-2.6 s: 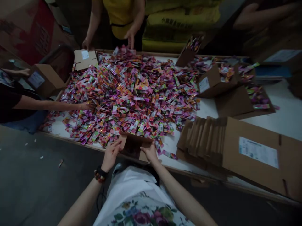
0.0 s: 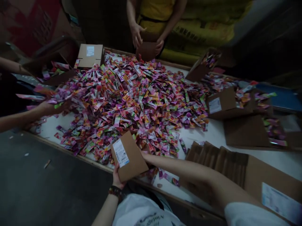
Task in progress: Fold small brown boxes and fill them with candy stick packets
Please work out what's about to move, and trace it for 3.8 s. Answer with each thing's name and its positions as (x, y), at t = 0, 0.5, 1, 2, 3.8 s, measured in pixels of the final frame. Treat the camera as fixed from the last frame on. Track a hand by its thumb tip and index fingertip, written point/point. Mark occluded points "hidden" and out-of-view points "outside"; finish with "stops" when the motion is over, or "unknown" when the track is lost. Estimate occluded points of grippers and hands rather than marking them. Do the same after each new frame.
small brown cardboard box with white label: (129, 157) (133, 170) (139, 160) (135, 153) (134, 149)
left hand: (120, 164)/(124, 161) (119, 172)/(121, 172) (124, 165)/(129, 165) (127, 160)/(132, 157) (125, 154)/(131, 153)

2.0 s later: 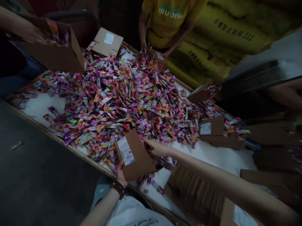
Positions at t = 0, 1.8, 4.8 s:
left hand: (125, 161)/(131, 159) (123, 154)/(129, 154) unknown

